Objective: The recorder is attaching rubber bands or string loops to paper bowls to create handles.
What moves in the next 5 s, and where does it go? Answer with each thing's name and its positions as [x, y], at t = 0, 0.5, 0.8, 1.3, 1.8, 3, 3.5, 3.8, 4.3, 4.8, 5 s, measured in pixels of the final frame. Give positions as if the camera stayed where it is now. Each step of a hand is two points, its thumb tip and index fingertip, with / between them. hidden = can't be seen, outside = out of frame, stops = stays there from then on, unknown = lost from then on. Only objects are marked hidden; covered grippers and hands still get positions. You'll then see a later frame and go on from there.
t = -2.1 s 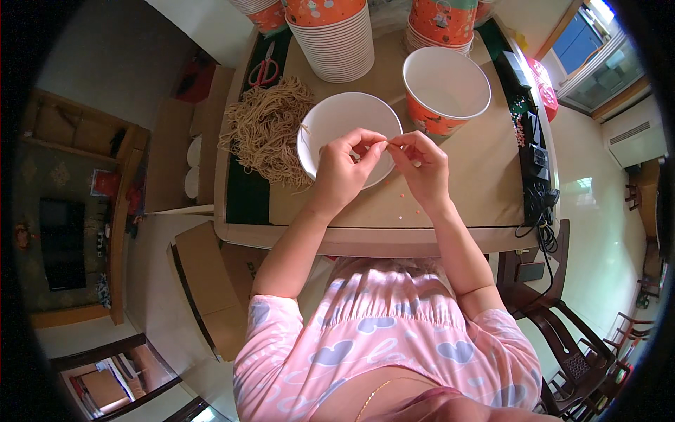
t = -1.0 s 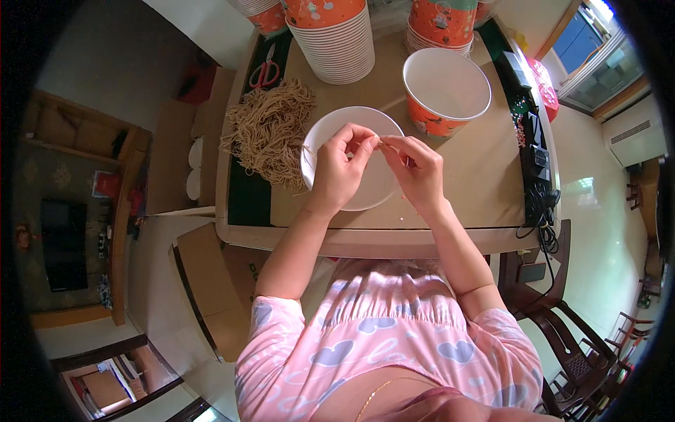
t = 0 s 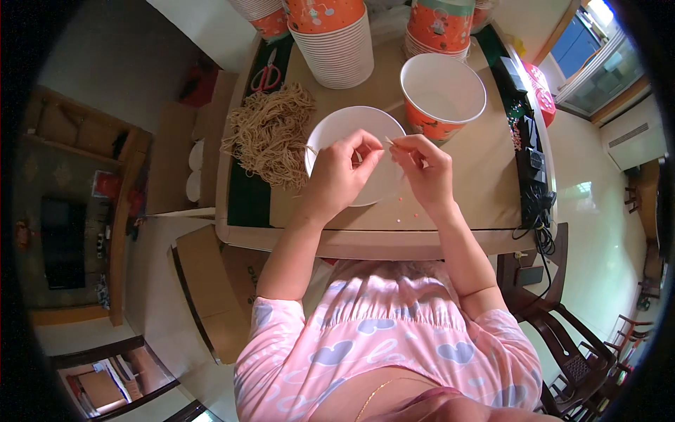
orange paper bowl with white inside: [356, 155] [360, 161] [364, 160] [361, 164] [364, 177] outside [440, 27] stops
orange paper bowl with white inside: [442, 95] [442, 95] [442, 95] [442, 95] [442, 95] [442, 95] [442, 95] [442, 95] [393, 108] stops
piece of tan string: [389, 142] [399, 144] [396, 141] [390, 132] [359, 123] hidden hidden hidden hidden hidden hidden
left hand: [378, 155]/[375, 150] [388, 149]/[389, 157] [372, 130]/[377, 145] [373, 136]/[377, 140] [326, 136]/[329, 136] [308, 182]/[313, 182] [332, 122]/[335, 119] [353, 156]/[353, 153] [297, 198]/[295, 196] [314, 177]/[314, 174] [320, 175]/[318, 173]
right hand: [394, 151]/[395, 146] [406, 153]/[406, 145] [409, 158]/[412, 153] [396, 140]/[397, 129] [391, 116]/[386, 112] outside [476, 33]/[464, 4] [438, 95]/[443, 74] [389, 149]/[387, 140] [374, 225]/[365, 197] [445, 166]/[445, 143]

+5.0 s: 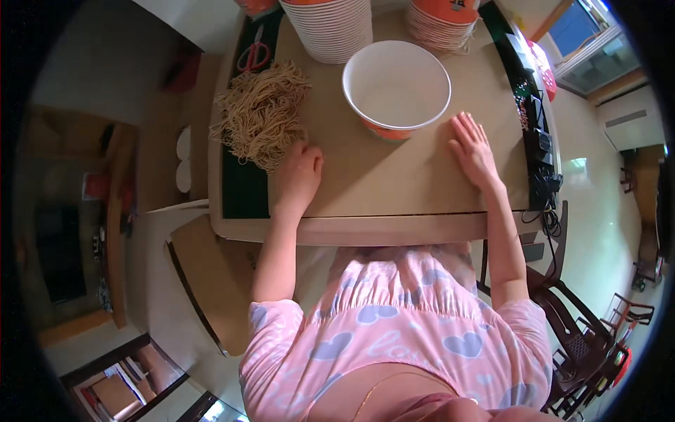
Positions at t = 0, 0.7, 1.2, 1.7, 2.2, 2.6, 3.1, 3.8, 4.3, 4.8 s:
piece of tan string: hidden [350, 177] [346, 182] [349, 182] [342, 189] [348, 186] [402, 182] [407, 179] [407, 175] [403, 174]
left hand: [319, 160]/[317, 157] [352, 179]/[352, 178] [340, 188]/[339, 181] [344, 178]/[345, 174] [334, 189]/[332, 187] [346, 193]/[348, 185] [319, 167]/[317, 149] [405, 160]/[400, 174] [402, 161]/[397, 176] [398, 167]/[393, 173]
right hand: [451, 146]/[451, 121] [420, 171]/[415, 161] [476, 103]/[486, 87] [493, 112]/[506, 101] [410, 180]/[411, 175] [369, 200]/[373, 196] [487, 152]/[485, 134] [417, 173]/[419, 162] [414, 174]/[415, 169] [406, 175]/[410, 171]

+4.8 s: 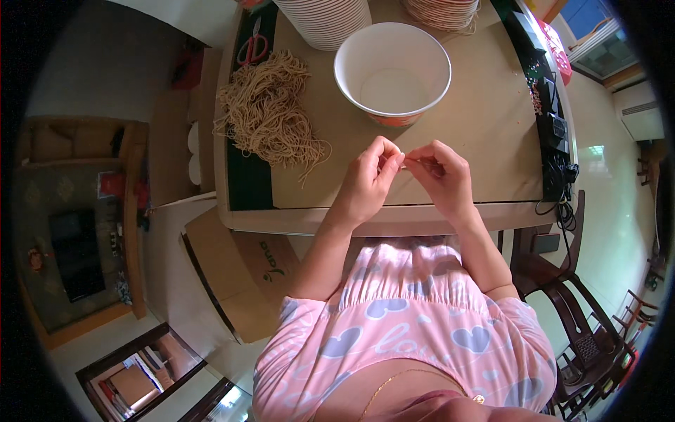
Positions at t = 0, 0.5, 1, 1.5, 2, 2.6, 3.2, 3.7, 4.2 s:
orange paper bowl with white inside: [392, 74] [373, 77] [362, 86] [364, 86] [364, 90] [373, 96] [368, 103] stops
piece of tan string: [407, 162] [387, 175] [389, 174] [391, 174] [393, 172] [347, 163] [364, 174] [411, 141] [414, 131]
left hand: [400, 155]/[396, 162] [391, 120]/[395, 111] [402, 124]/[401, 115] [403, 122]/[405, 112] [406, 118]/[409, 115] [398, 97]/[403, 101] [418, 109]/[420, 104] [422, 119]/[417, 123] [412, 120]/[407, 117]
right hand: [409, 163]/[413, 159] [409, 125]/[413, 120] [411, 122]/[414, 117] [411, 122]/[416, 117] [416, 120]/[419, 116] [383, 162]/[374, 150] [412, 97]/[411, 92] [425, 100]/[409, 88] [417, 99]/[414, 92]

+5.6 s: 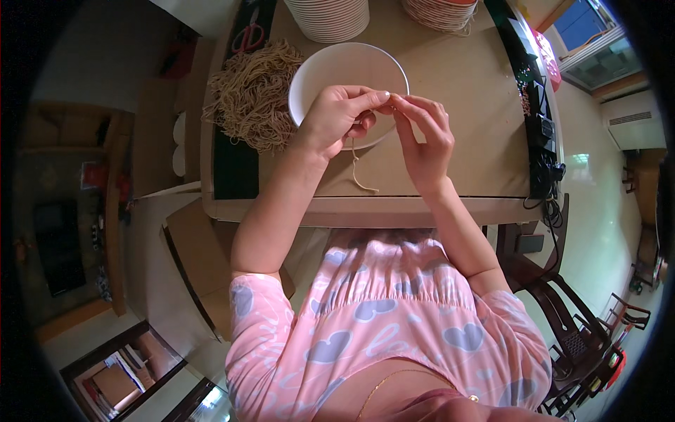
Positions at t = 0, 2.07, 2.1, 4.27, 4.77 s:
piece of tan string: [354, 156] [381, 126] [381, 125] [369, 114] [370, 115]
left hand: [382, 90]/[389, 102] [386, 123]/[383, 108] [386, 125]/[384, 109] [361, 114]/[357, 107] [361, 115]/[359, 106]
right hand: [395, 113]/[398, 102] [391, 112]/[396, 105] [392, 110]/[397, 103] [384, 118]/[385, 111] [374, 121]/[377, 113]

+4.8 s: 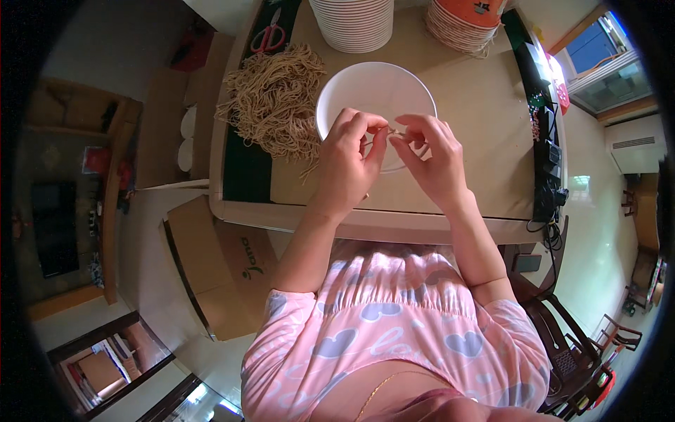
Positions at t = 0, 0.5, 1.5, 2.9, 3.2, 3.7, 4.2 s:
orange paper bowl with white inside: [377, 114] [373, 115] [374, 117] [373, 112] [376, 115] [417, 118] [427, 120]
piece of tan string: [392, 133] [391, 132] [384, 127] [388, 109] [391, 110] [347, 104] [391, 147]
left hand: [384, 132]/[383, 122] [384, 138]/[384, 125] [379, 126]/[376, 125] [359, 100]/[356, 102] [348, 87]/[348, 88] [299, 115]/[310, 99] [382, 191]/[398, 173]
right hand: [396, 139]/[400, 132] [403, 135]/[405, 129] [391, 132]/[392, 129] [415, 143]/[425, 126] [410, 136]/[426, 110] [415, 64]/[410, 56] [397, 213]/[392, 205]

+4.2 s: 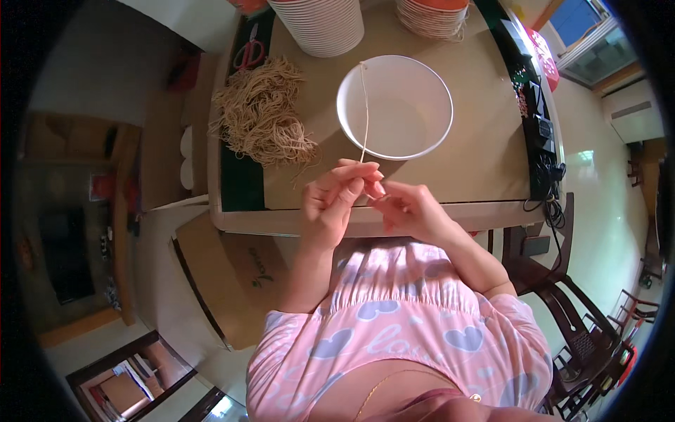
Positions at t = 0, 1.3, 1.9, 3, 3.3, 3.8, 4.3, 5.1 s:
piece of tan string: [365, 142] [365, 158] [348, 151] [354, 140] [353, 143] [360, 158] [367, 154] [404, 164]
left hand: [356, 185]/[371, 166] [439, 181]/[444, 154] [417, 143]/[409, 138] [418, 135]/[412, 130] [422, 135]/[419, 130] [432, 161]/[413, 167] [432, 175]/[407, 180] [414, 142]/[416, 137]
right hand: [382, 206]/[377, 200] [452, 163]/[451, 153] [429, 156]/[429, 142] [433, 150]/[430, 135] [430, 154]/[433, 140] [427, 176]/[438, 163] [428, 190]/[438, 170] [426, 152]/[430, 151]

